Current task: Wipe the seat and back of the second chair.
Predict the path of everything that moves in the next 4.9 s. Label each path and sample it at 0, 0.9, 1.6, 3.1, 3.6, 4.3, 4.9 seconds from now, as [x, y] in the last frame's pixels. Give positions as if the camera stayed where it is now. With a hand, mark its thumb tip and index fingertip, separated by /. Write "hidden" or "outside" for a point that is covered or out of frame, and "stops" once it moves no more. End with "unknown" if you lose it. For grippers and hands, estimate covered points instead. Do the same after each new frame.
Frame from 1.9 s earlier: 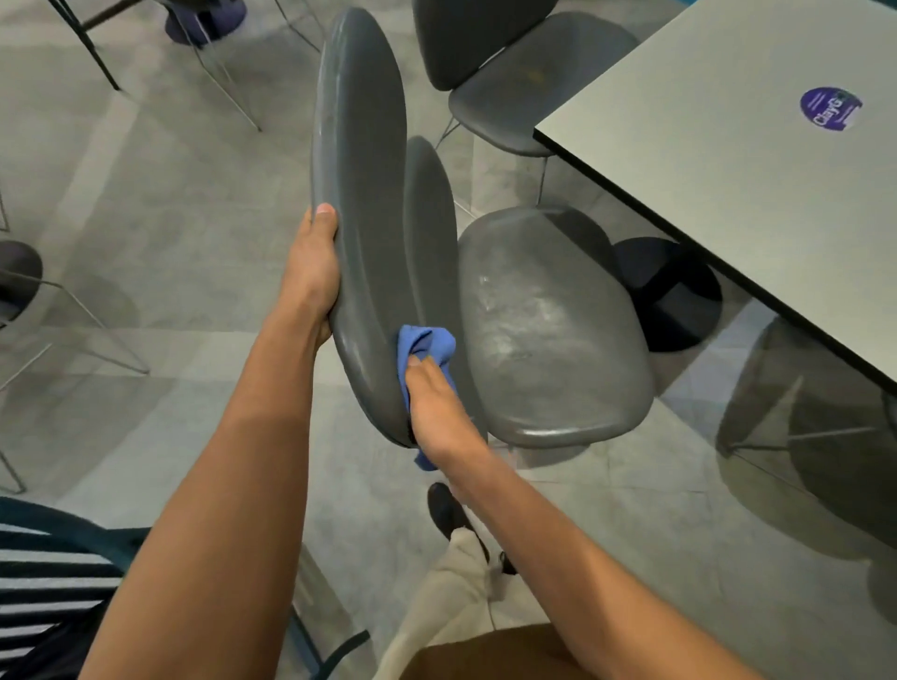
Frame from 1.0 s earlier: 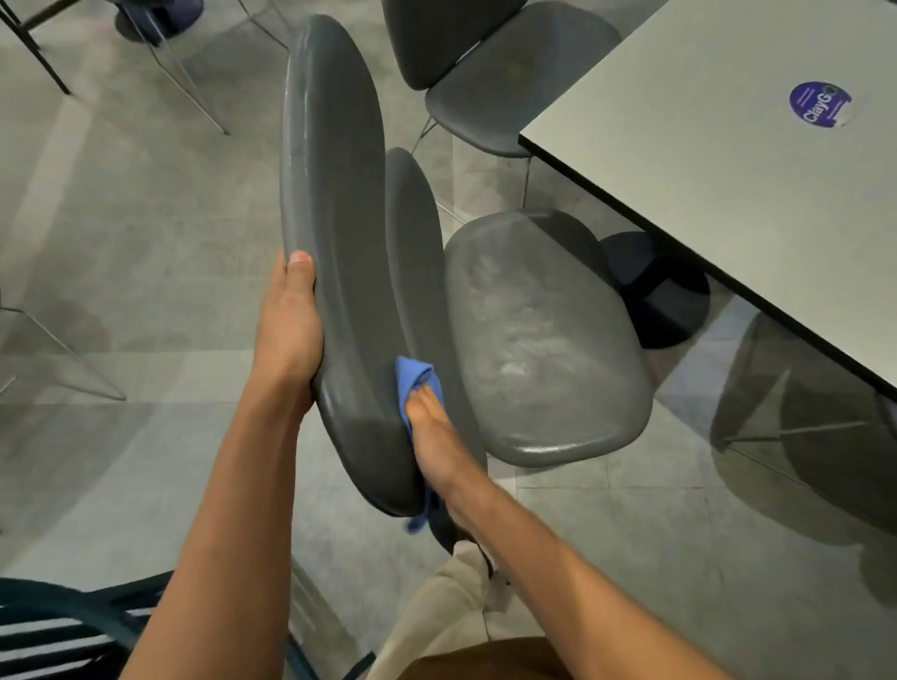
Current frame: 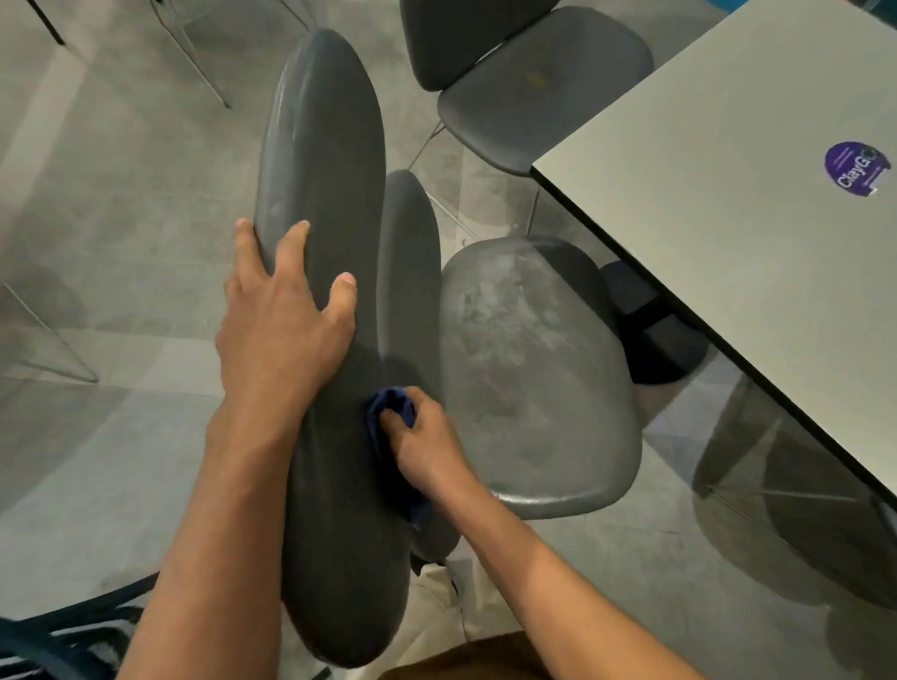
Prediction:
blue cleaning cloth: [390, 418] [402, 362] [473, 294] [403, 267] [405, 306] [408, 266] [408, 267]
left hand: [347, 272]/[299, 218] [351, 327]/[311, 262] [366, 337]/[327, 287] [366, 338]/[331, 291] [462, 421]/[445, 390] [427, 479]/[421, 452] [442, 505]/[414, 499]
right hand: [381, 407]/[376, 399] [406, 344]/[396, 338] [473, 282]/[469, 281] [379, 264]/[395, 258] [402, 327]/[392, 302] [380, 276]/[398, 244] [387, 273]/[405, 244]

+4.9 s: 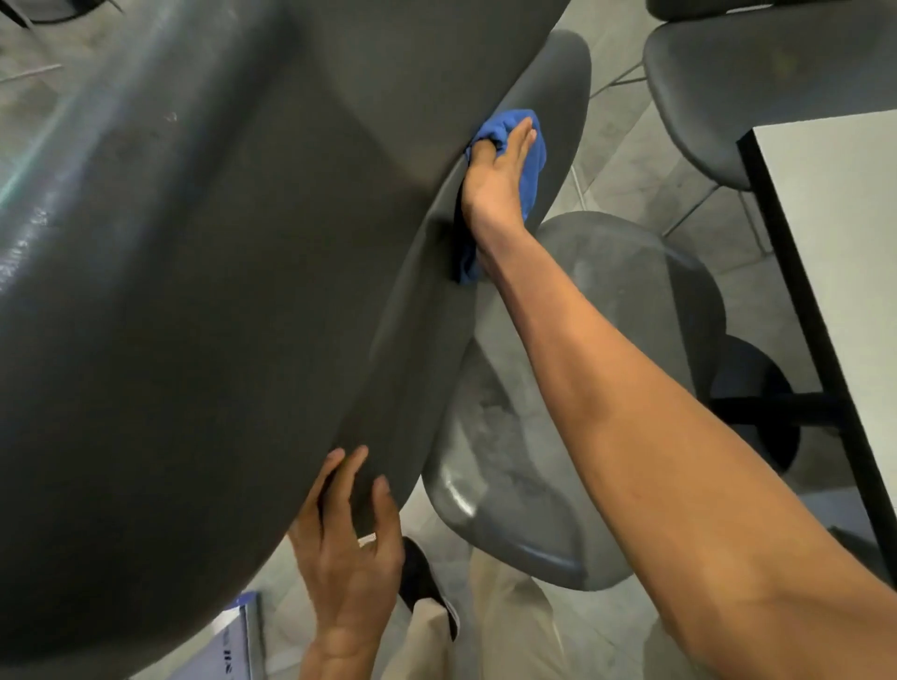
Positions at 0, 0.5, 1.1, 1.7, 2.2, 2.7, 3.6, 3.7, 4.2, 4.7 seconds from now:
blue cleaning cloth: [517, 157] [510, 170] [500, 201] [548, 138] [508, 190] [510, 217] [567, 120] [571, 112] [559, 126] [573, 118]
left hand: [379, 476]/[348, 447] [380, 385]/[299, 366] [372, 413]/[312, 402] [374, 419]/[326, 422] [421, 476]/[357, 427] [464, 295]/[465, 242] [465, 283]/[444, 193] [465, 282]/[446, 189] [449, 267]/[444, 180] [452, 272]/[446, 185]
right hand: [487, 146]/[531, 127] [461, 159]/[503, 133] [436, 208]/[480, 167] [502, 139]/[528, 117] [479, 201]/[491, 175] [538, 166]/[518, 172] [540, 99]/[565, 104] [548, 92]/[565, 100] [522, 101]/[525, 86] [544, 72]/[566, 72]

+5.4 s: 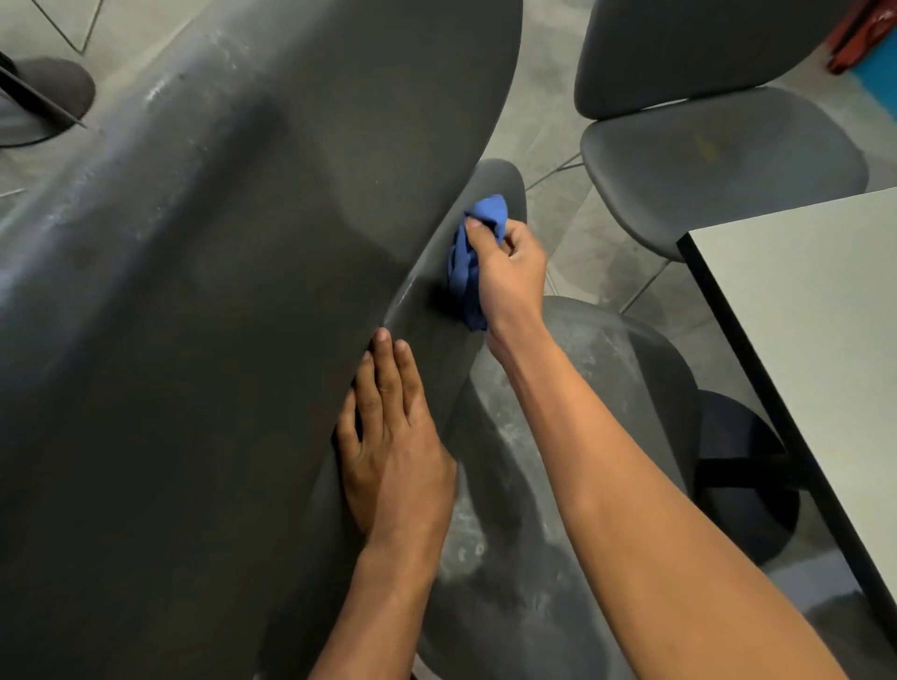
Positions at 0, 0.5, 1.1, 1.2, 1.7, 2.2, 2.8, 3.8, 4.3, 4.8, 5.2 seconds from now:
blue cleaning cloth: [471, 255] [460, 231] [493, 214] [497, 198] [498, 238] [484, 301] [480, 341] [474, 358] [443, 402] [435, 400] [427, 399]
left hand: [408, 424]/[384, 339] [412, 421]/[389, 341] [418, 414]/[396, 350] [418, 413]/[393, 346] [420, 404]/[394, 342] [420, 405]/[401, 347] [420, 403]/[404, 349] [432, 404]/[406, 357] [431, 434]/[402, 369] [416, 448]/[398, 373] [375, 546]/[371, 462]
right hand: [471, 228]/[479, 241] [454, 255]/[461, 249] [480, 229]/[471, 238] [489, 213]/[478, 223] [493, 254]/[485, 276] [483, 307]/[465, 328] [502, 302]/[496, 305] [464, 364]/[454, 368] [422, 445]/[412, 452] [395, 499]/[391, 498] [415, 426]/[400, 422]

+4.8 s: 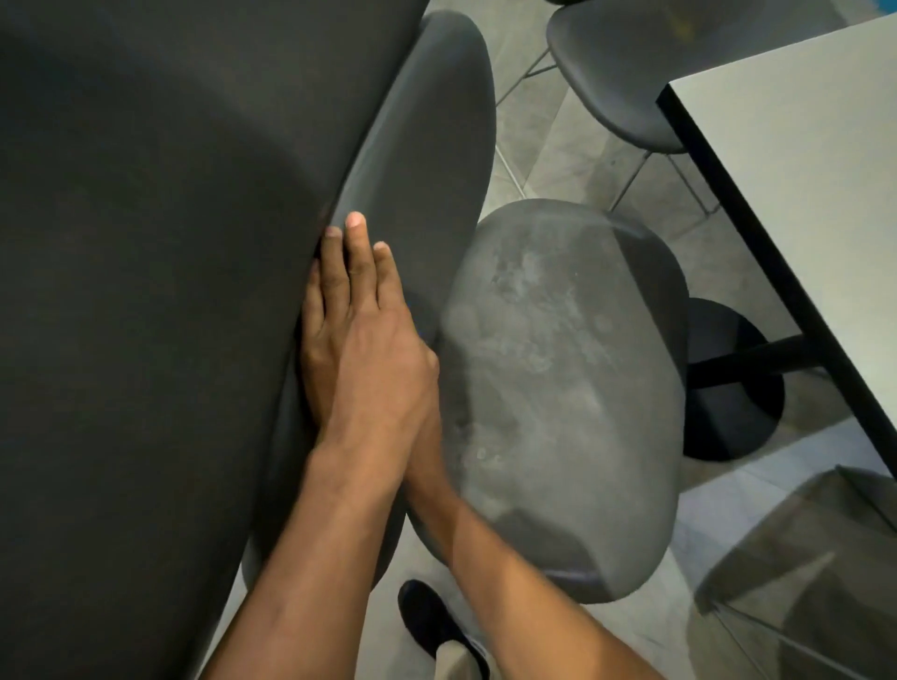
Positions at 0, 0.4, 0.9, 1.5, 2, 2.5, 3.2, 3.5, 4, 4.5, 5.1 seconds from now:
blue cleaning cloth: [416, 302] [406, 293] [371, 347] [344, 435] [329, 427] [344, 473] [337, 566] [298, 502] [330, 513] [381, 540] [399, 515]
left hand: [396, 322]/[366, 244] [362, 415]/[347, 334] [281, 600]/[257, 555] [240, 502]/[212, 454] [244, 501]/[213, 453] [235, 494]/[220, 455] [236, 512]/[251, 454] [249, 515]/[275, 476] [241, 507]/[266, 496] [229, 504]/[250, 450] [243, 497]/[262, 460]
right hand: [386, 400]/[382, 403] [396, 322]/[380, 322] [364, 382]/[358, 353] [341, 469]/[322, 477] [332, 470]/[321, 461] [343, 511]/[335, 492] [326, 598]/[321, 575] [305, 548]/[306, 501] [327, 553]/[329, 511] [392, 486]/[375, 500] [401, 465]/[388, 468]

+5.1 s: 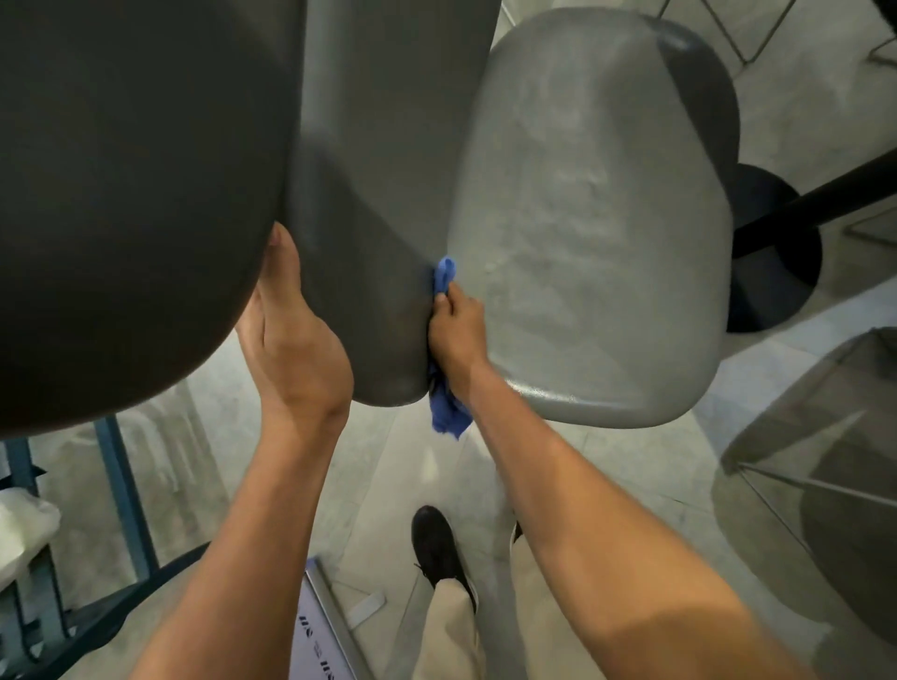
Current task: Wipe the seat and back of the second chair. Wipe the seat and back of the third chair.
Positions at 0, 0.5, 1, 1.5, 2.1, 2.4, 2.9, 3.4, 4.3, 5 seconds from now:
blue cleaning cloth: [440, 351] [408, 414] [362, 308] [309, 248] [495, 367] [825, 533] hidden hidden hidden hidden
left hand: [282, 234]/[294, 233] [276, 233]/[279, 207] [279, 242]/[302, 237] [314, 267]/[337, 290] [348, 392]/[295, 334] [695, 525]/[669, 368] unknown
right hand: [438, 297]/[423, 306] [429, 343]/[405, 342] [368, 308]/[340, 298] [315, 297]/[305, 269] [521, 307]/[491, 293] outside/[872, 434] unknown

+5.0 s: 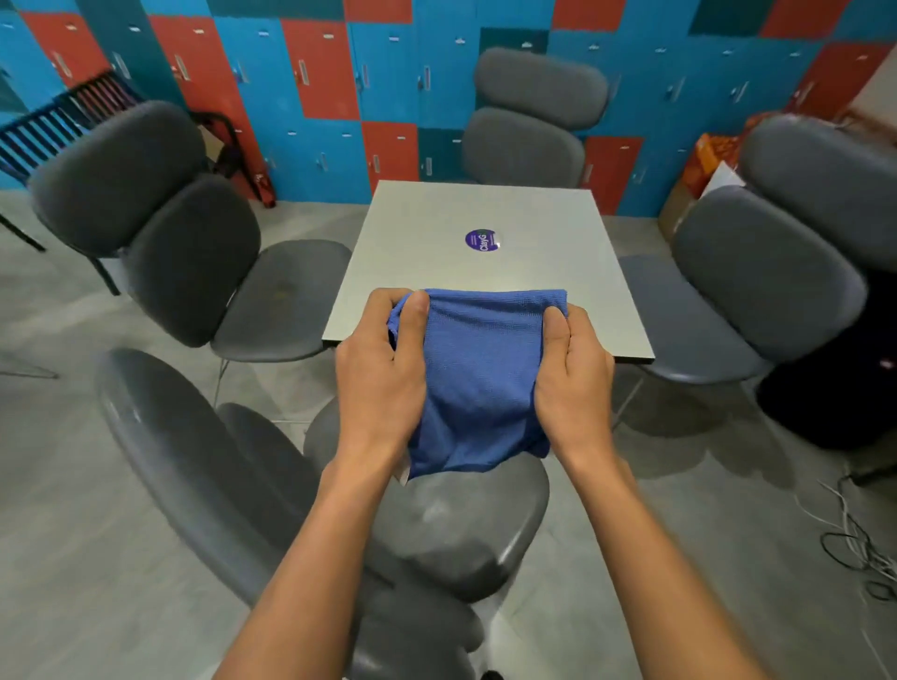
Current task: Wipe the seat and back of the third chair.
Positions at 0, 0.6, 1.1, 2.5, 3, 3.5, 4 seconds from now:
blue cleaning cloth: [479, 379] [305, 390] [50, 346] [168, 254] [221, 249] [243, 272] [261, 288]
left hand: [415, 294]/[426, 317] [212, 302]/[237, 337] outside [142, 223]/[150, 234] [197, 226]/[201, 236] [225, 256]/[226, 263] [244, 271]/[245, 280]
right hand: [554, 310]/[544, 347] [395, 326]/[378, 339] [148, 276]/[125, 300] [208, 241]/[209, 249] [254, 241]/[253, 249] [272, 266]/[272, 274] [284, 279]/[285, 286]

